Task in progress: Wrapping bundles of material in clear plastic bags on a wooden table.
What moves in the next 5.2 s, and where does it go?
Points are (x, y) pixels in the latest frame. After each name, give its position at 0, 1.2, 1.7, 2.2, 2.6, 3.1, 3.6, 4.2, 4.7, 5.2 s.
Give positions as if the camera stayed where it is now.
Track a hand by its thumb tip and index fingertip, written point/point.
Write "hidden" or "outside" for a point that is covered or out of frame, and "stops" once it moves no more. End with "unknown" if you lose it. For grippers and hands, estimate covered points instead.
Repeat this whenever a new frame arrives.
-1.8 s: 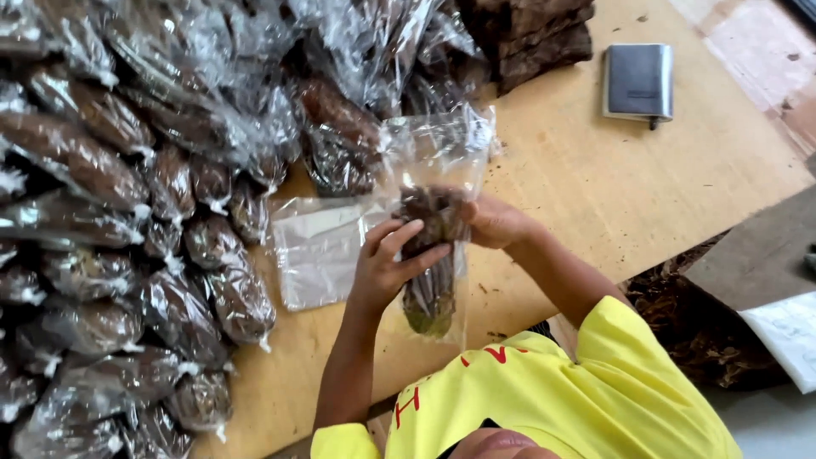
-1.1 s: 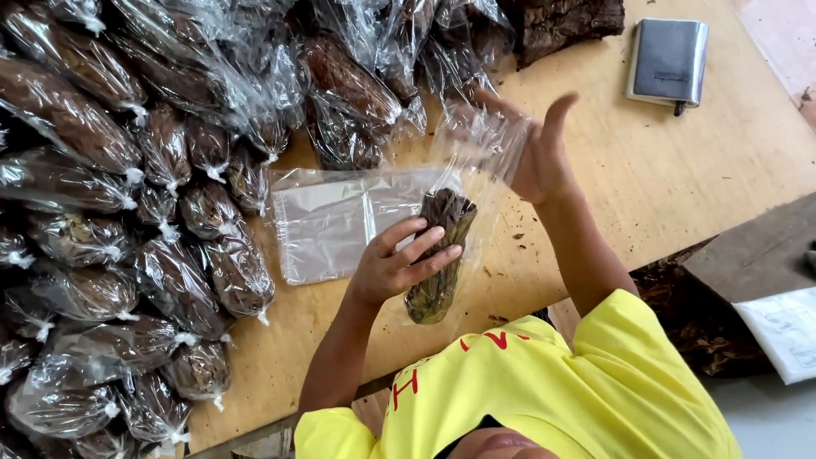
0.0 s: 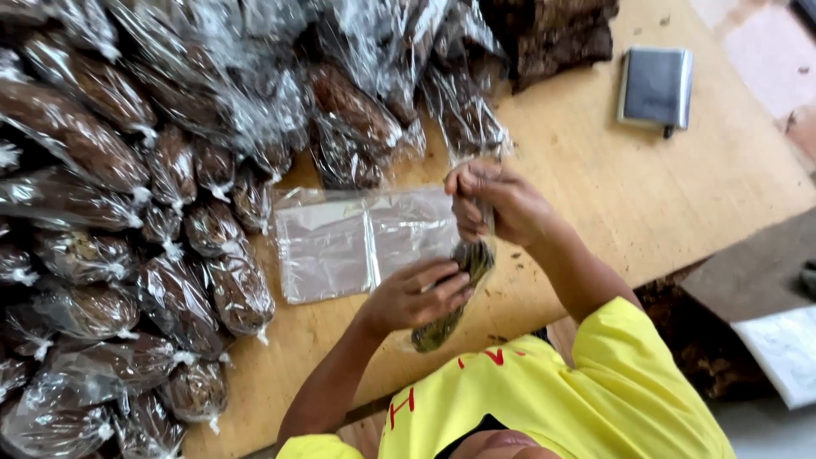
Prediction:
tobacco leaf bundle in clear plastic bag: (453, 293) (465, 336) (458, 329) (486, 319) (482, 313) (430, 315) (403, 303) (382, 297) (387, 275) (398, 226)
left hand: (466, 292)/(469, 286) (496, 308)/(489, 314) (500, 305)/(494, 300) (501, 284)/(501, 310) (481, 273)/(475, 300) (435, 264)/(446, 281) (454, 287)/(441, 309) (456, 309)/(449, 288) (404, 279)/(403, 260) (392, 287)/(400, 269)
right hand: (465, 172)/(452, 188) (447, 283)/(431, 293) (473, 279)/(459, 278) (495, 243)/(477, 247) (548, 196)/(534, 202) (440, 327)/(409, 274) (462, 286)/(458, 292) (479, 285)/(482, 278) (450, 261)/(448, 257) (455, 260)/(430, 251)

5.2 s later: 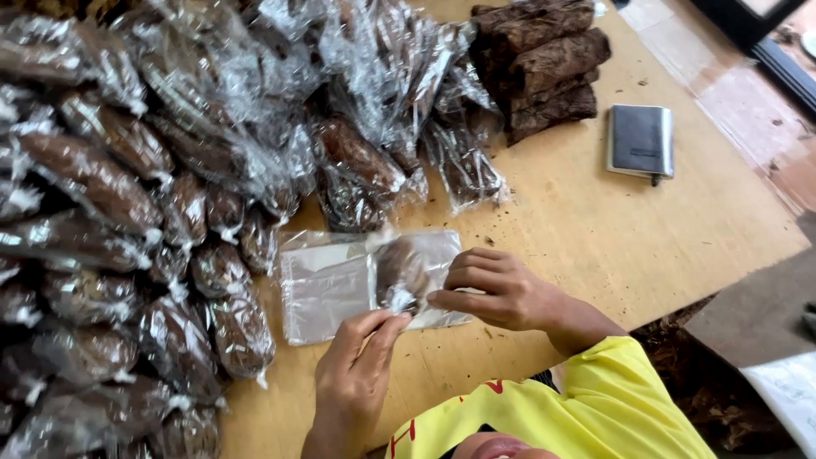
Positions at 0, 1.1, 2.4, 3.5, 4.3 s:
tobacco leaf bundle in clear plastic bag: (402, 272) (406, 279) (448, 300) (456, 319) (501, 349)
left hand: (396, 331)/(403, 313) (420, 279)/(410, 285) (421, 312)/(420, 307) (429, 326)/(428, 322) (446, 343)/(424, 343)
right hand: (457, 305)/(432, 296) (420, 294)/(419, 297) (455, 366)/(436, 323) (479, 356)/(463, 345) (497, 349)/(462, 346)

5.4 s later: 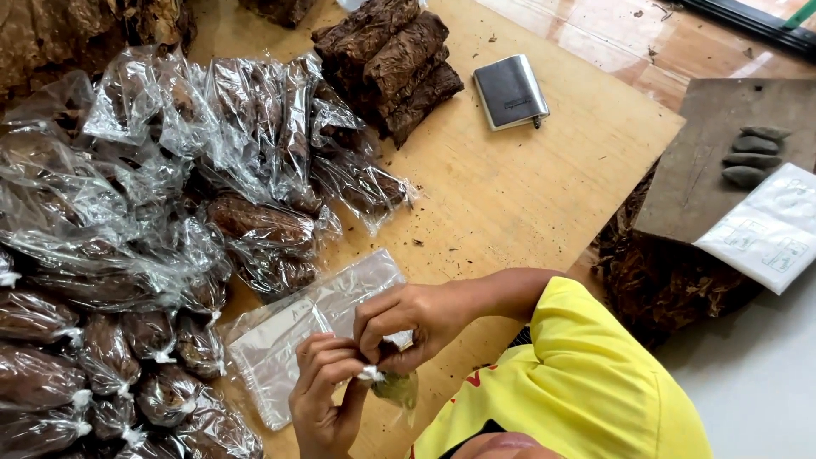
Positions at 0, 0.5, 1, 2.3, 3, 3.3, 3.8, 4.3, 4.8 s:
tobacco leaf bundle in clear plastic bag: (393, 376) (355, 356) (372, 370) (375, 379) (365, 369) (364, 367) (334, 345) (337, 337) (321, 308)
left hand: (369, 372)/(367, 369) (329, 350)/(327, 348) (350, 364)/(348, 360) (356, 350)/(355, 354) (344, 306)/(351, 311) (342, 303)/(352, 307) (266, 330)/(256, 309) (269, 357)/(262, 343) (277, 344)/(255, 340)
right hand: (378, 366)/(370, 361) (353, 357)/(342, 339) (372, 356)/(351, 347) (368, 335)/(359, 333) (346, 286)/(344, 290) (344, 272)/(345, 275) (356, 373)/(313, 291) (374, 339)/(326, 297) (376, 301)/(343, 225)

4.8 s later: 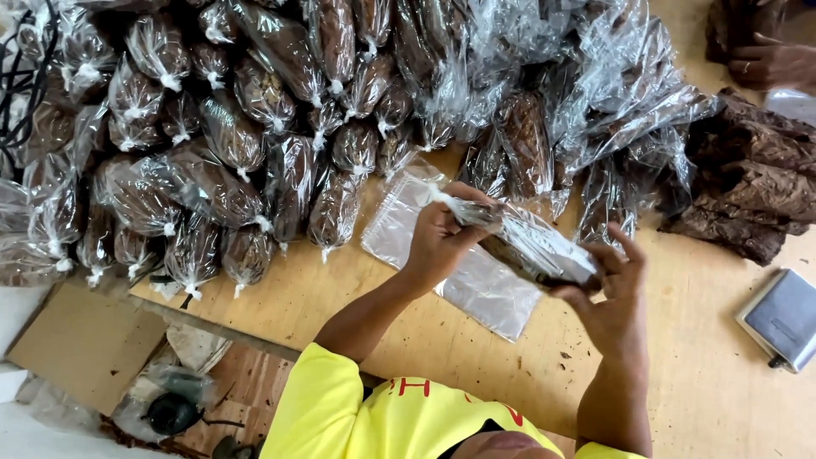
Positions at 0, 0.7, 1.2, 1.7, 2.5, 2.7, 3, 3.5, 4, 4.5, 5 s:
tobacco leaf bundle in clear plastic bag: (533, 249) (591, 251) (566, 236) (563, 224) (570, 214) (564, 212) (564, 203) (545, 255) (411, 75) hidden hidden
left hand: (496, 230)/(487, 208) (520, 246)/(513, 215) (511, 212)/(507, 193) (528, 231)/(526, 197) (491, 182)/(513, 175) (506, 204)/(508, 177) (502, 204)/(502, 179) (487, 267)/(497, 254) (408, 138)/(402, 126) outside (506, 313)/(519, 303)
right hand: (552, 292)/(616, 231) (694, 268)/(689, 264) (698, 244)/(665, 230) (651, 222)/(651, 227) (652, 219)/(645, 223) (653, 219)/(645, 223) (597, 236)/(640, 190) (602, 258)/(616, 240) (594, 283)/(596, 271) (597, 285)/(597, 276) (594, 277)/(599, 268)

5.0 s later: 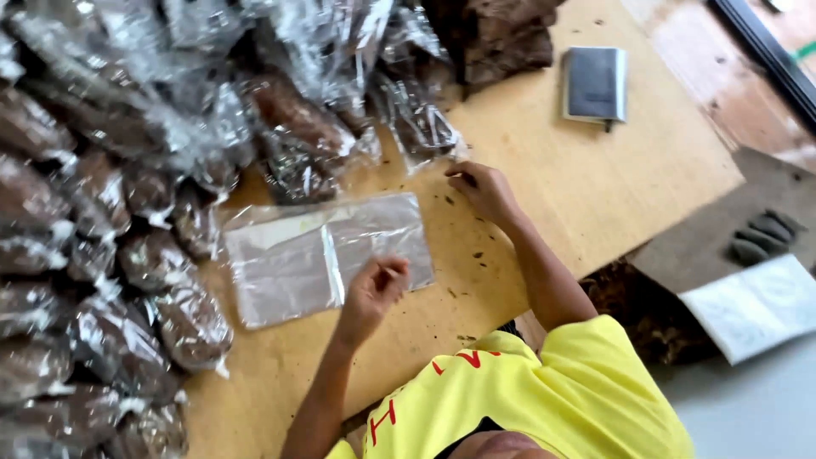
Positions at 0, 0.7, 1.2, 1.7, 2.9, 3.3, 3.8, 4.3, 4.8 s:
rolled brown tobacco leaf bundle: (513, 15) (516, 4) (504, 12) (459, 140) (339, 212) (356, 213) (366, 213) (365, 210) (374, 206)
left hand: (402, 279)/(404, 264) (452, 299)/(457, 291) (449, 297)/(456, 289) (446, 260)/(437, 223) (338, 207)/(335, 198) (356, 211)/(349, 206) (364, 215)/(359, 207) (380, 219)/(355, 204) (393, 224)/(368, 207)
right hand: (449, 180)/(446, 170) (519, 58)/(495, 14) (483, 12)/outside (477, 142)/(498, 127) (435, 242)/(441, 214) (432, 246)/(427, 229) (428, 238)/(437, 237) (445, 223)/(437, 210) (428, 243)/(437, 214)

